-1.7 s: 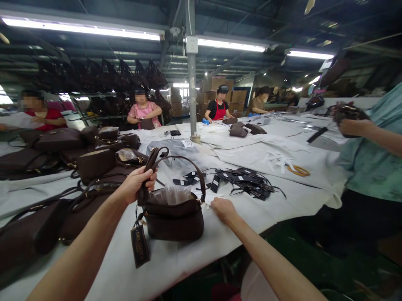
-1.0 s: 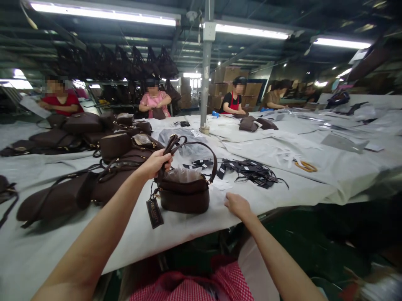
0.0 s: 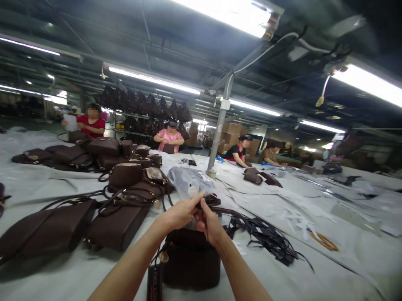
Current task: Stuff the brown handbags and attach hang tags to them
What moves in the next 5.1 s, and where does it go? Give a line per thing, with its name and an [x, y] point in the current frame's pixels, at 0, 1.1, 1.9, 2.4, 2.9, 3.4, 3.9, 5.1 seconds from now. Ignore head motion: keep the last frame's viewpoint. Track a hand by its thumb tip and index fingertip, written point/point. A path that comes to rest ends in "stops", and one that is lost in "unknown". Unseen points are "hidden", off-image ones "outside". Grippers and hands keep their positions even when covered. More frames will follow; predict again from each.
brown handbag with black tag: [190, 258] [197, 256] [196, 253] [197, 253] [197, 254] [197, 253] [203, 250] [207, 258]
white paper strip: [197, 203] [201, 209] [202, 206] [203, 207] [202, 194] [199, 189] [202, 196] [205, 218]
left hand: [196, 210]/[206, 192] [198, 202]/[200, 208] [200, 206]/[202, 212] [201, 207]/[200, 213] [201, 200]/[201, 207] [202, 204]/[193, 211] [198, 254]/[203, 251] [207, 264]/[207, 256]
right hand: [201, 199]/[199, 214] [200, 210]/[195, 205] [201, 201]/[204, 201] [201, 203]/[201, 203] [202, 186]/[200, 185] [194, 192]/[196, 171] [199, 211]/[200, 181] [209, 230]/[200, 223]

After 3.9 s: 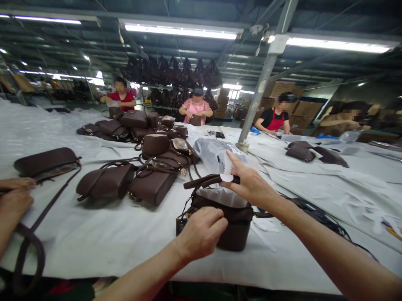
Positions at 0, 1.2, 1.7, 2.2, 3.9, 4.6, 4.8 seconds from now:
brown handbag with black tag: [226, 221] [230, 227] [229, 223] [203, 213] [231, 236] [244, 242] [247, 238]
white paper strip: [227, 168] [230, 191] hidden hidden hidden hidden hidden
left hand: [220, 223]/[226, 221] [229, 231]/[230, 224] [242, 223]/[240, 214] [228, 219]/[235, 221] [213, 221]/[213, 226] [242, 222]/[237, 224] [241, 201]/[237, 206]
right hand: [223, 183]/[226, 151] [234, 203]/[223, 194] [235, 210]/[226, 212] [218, 213]/[211, 214] [232, 227]/[230, 228] [271, 224]/[246, 224] [274, 220]/[257, 214]

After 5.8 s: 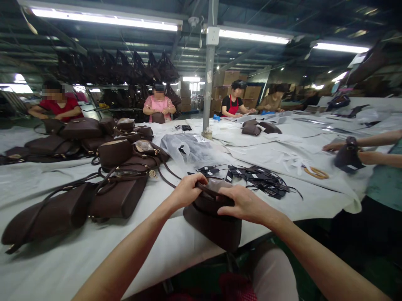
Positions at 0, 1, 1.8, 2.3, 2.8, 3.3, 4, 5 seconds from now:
brown handbag with black tag: [214, 220] [216, 215] [227, 225] [230, 223] [232, 227] [234, 229] [225, 224] [213, 221]
left hand: [197, 190]/[206, 188] [201, 177]/[203, 181] [224, 205]/[234, 214] [226, 192]/[231, 194] [240, 211]/[241, 209] [235, 203]/[233, 205] [234, 196]/[236, 200] unknown
right hand: [220, 213]/[221, 207] [237, 191]/[232, 188] [243, 209]/[239, 202] [241, 217]/[235, 202] [244, 210]/[246, 195] [251, 207]/[246, 192] [231, 210]/[234, 199] [232, 211]/[231, 204]

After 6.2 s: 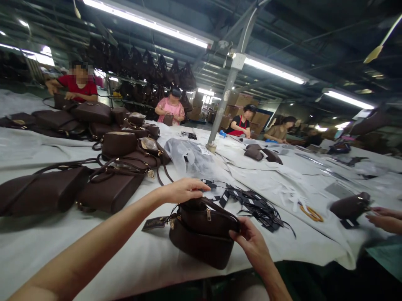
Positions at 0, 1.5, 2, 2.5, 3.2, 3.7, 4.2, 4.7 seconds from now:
brown handbag with black tag: [203, 232] [218, 226] [223, 225] [222, 226] [217, 227] [217, 227] [208, 231] [203, 241]
left hand: [201, 196]/[207, 197] [208, 231]/[208, 228] [217, 238]/[215, 233] [217, 235]/[217, 232] [211, 229]/[215, 220] [211, 237]/[212, 207] [212, 245]/[210, 212] [199, 241]/[210, 217]
right hand: [231, 232]/[235, 229] [242, 208]/[242, 202] [234, 225]/[234, 220] [238, 215]/[233, 219] [227, 209]/[229, 220] [227, 213]/[231, 225] [214, 219]/[219, 233] [206, 227]/[212, 238]

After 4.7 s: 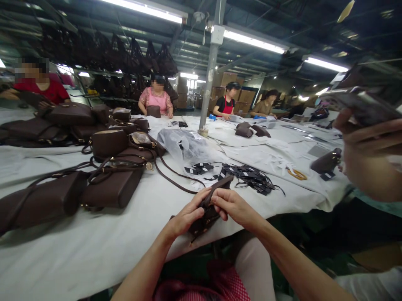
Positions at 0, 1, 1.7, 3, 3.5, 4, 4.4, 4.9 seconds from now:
brown handbag with black tag: [207, 211] [210, 204] [210, 205] hidden hidden [260, 142] stops
brown handbag with gold charm: [146, 145] [146, 145] [146, 145] [146, 145] [142, 148] [165, 139] [186, 197] [187, 198]
left hand: [204, 212]/[211, 191] [211, 208]/[211, 190] [204, 206]/[210, 188] [119, 225]/[125, 223] unknown
right hand: [208, 198]/[214, 207] [208, 197]/[208, 204] [212, 198]/[206, 179] [173, 170]/[170, 171] [148, 146]/[148, 146] [180, 128]/[179, 126] [214, 198]/[210, 187] [226, 176]/[225, 177]

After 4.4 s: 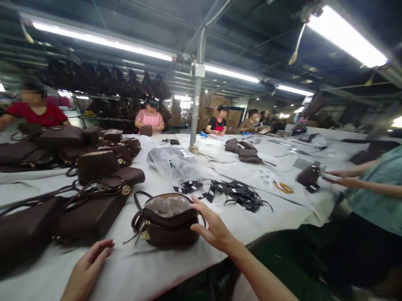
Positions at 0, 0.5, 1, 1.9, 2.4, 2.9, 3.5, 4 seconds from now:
black hang tag with gold lettering: hidden [216, 188] [234, 167] [207, 241] [197, 243] outside [138, 261] hidden
right hand: [198, 220]/[194, 209] [214, 195]/[214, 196] [242, 162]/[244, 168] [216, 236]/[217, 243] [207, 235]/[213, 242] [120, 296]/[123, 263] [137, 244]/[139, 252] [152, 211]/[154, 217]

